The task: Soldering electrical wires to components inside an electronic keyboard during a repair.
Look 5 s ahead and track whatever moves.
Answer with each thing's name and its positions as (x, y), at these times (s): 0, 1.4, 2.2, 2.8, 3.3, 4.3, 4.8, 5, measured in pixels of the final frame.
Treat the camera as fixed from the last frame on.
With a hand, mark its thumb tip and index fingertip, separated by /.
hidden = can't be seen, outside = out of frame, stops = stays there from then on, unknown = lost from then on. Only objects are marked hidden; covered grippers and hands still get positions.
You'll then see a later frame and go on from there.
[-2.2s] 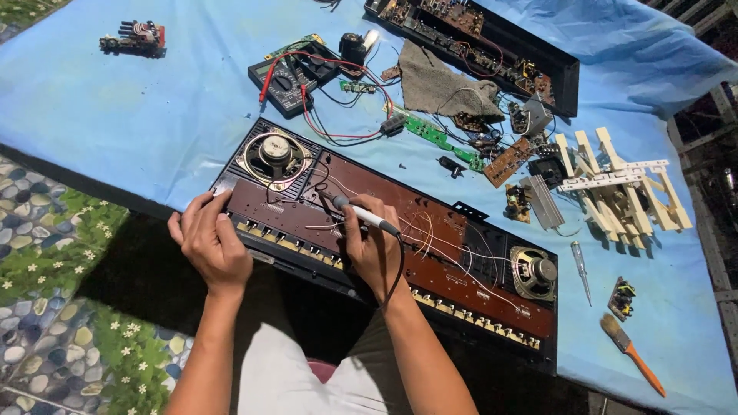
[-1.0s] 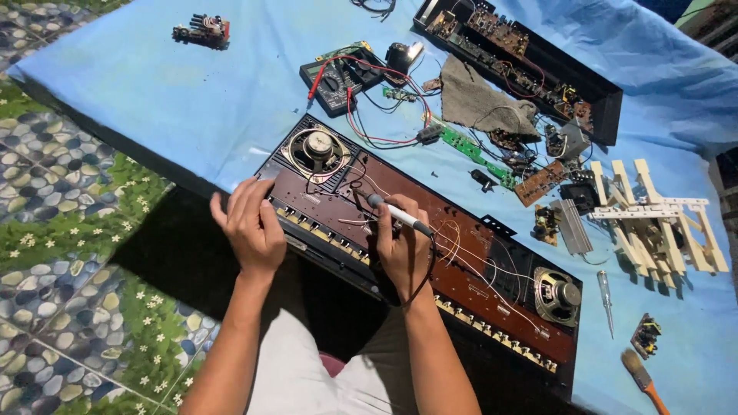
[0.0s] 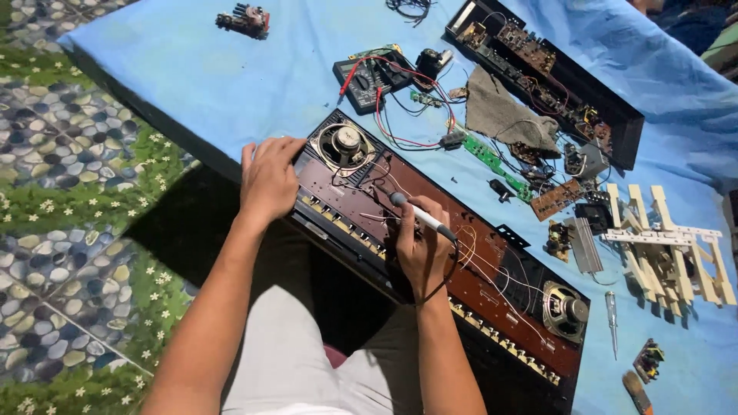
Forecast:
white and grey soldering iron: (414, 210) (374, 213) stops
right hand: (403, 203)/(408, 200) (363, 209)/(366, 203) stops

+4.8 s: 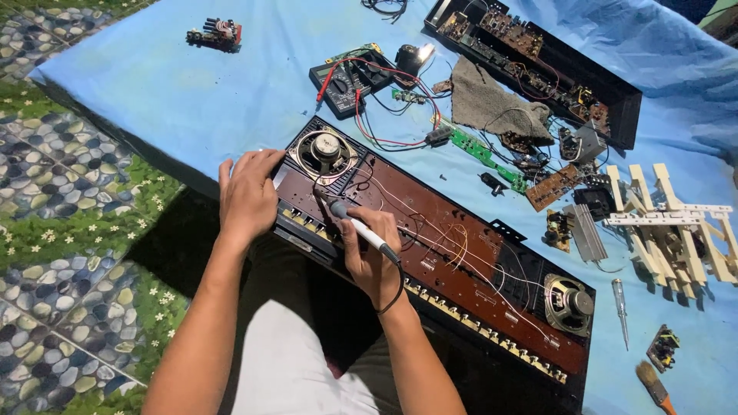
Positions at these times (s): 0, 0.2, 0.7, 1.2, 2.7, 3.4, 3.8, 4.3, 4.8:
white and grey soldering iron: (354, 221) (355, 222) (355, 221) (356, 223) (378, 234) (367, 234) stops
right hand: (343, 220)/(347, 212) (343, 220)/(348, 212) (343, 220)/(348, 212) (344, 220)/(349, 212) (369, 233)/(374, 223) (358, 231)/(363, 223) (352, 229)/(357, 220) (353, 230)/(357, 223) (358, 231)/(363, 224)

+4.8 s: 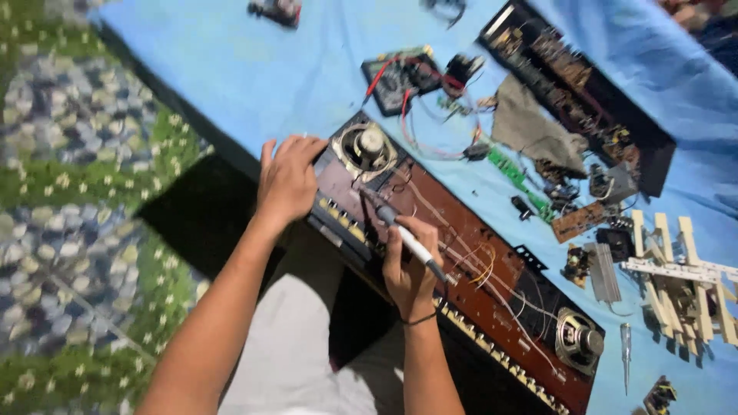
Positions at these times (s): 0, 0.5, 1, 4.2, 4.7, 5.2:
white and grey soldering iron: (399, 229) (403, 230) (411, 238) (421, 227) (419, 223) (411, 218)
left hand: (303, 164)/(326, 145) (302, 158)/(317, 142) (204, 261)/(187, 263) unknown
right hand: (392, 229)/(398, 222) (395, 226)/(398, 219) (403, 237)/(407, 225) (410, 223)/(416, 214) (407, 219)/(412, 210) (401, 218)/(407, 207)

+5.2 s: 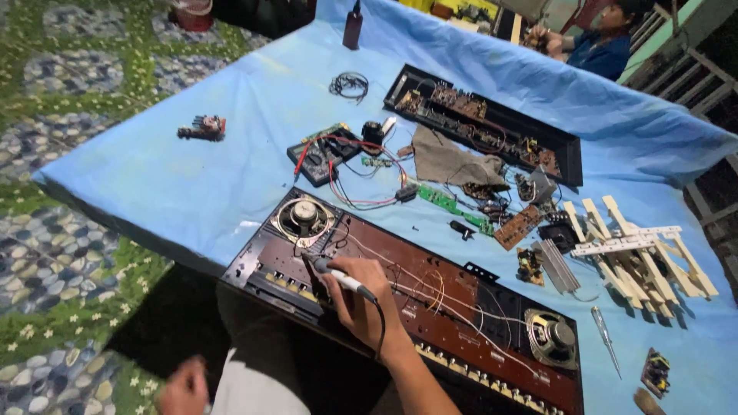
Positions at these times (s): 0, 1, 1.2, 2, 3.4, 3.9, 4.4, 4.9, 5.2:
white and grey soldering iron: (336, 274) (329, 284) (346, 292) (385, 271) (374, 275) stops
left hand: (186, 362)/(183, 356) (259, 263)/(263, 243) (258, 264)/(262, 244) (277, 271)/(276, 251) (275, 278)/(274, 256) stops
right hand: (327, 278)/(330, 265) (317, 283)/(320, 276) (335, 291)/(339, 281) (379, 269)/(382, 265) (368, 273)/(371, 268) stops

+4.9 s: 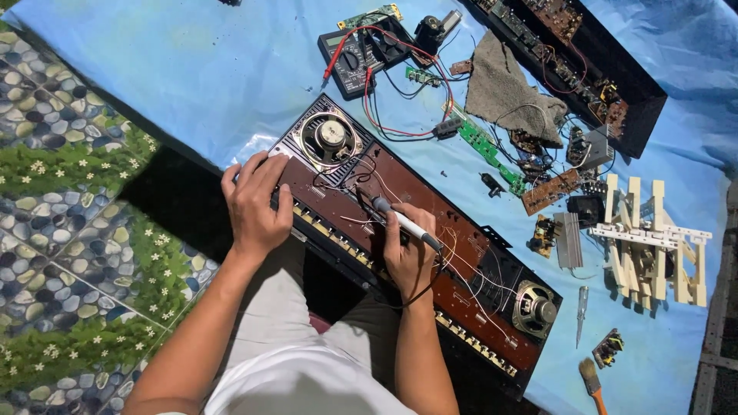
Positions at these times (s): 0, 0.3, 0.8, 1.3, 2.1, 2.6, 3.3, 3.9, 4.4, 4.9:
white and grey soldering iron: (395, 214) (395, 215) (395, 216) (394, 217) (393, 219) (392, 218) (392, 219) (393, 220) (392, 220) (402, 233)
right hand: (388, 213)/(392, 207) (388, 213)/(392, 207) (387, 215)/(392, 209) (387, 216)/(391, 209) (386, 217)/(390, 211) (385, 218)/(389, 211) (384, 218)/(389, 211) (384, 217)/(389, 210) (386, 217)/(390, 211) (396, 230)/(402, 224)

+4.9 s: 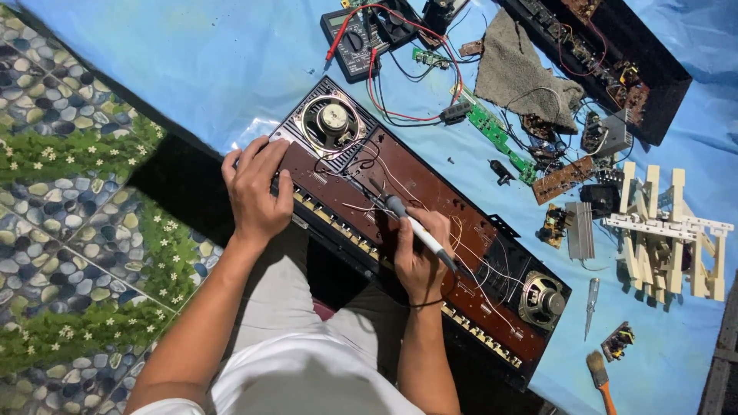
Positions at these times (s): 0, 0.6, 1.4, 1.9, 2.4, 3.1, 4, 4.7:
white and grey soldering iron: (409, 221) (426, 228) (423, 219) (424, 218) stops
right hand: (403, 218)/(410, 212) (420, 226)/(427, 220) (415, 216)/(421, 212) (416, 215)/(422, 210) (420, 212)/(423, 206) stops

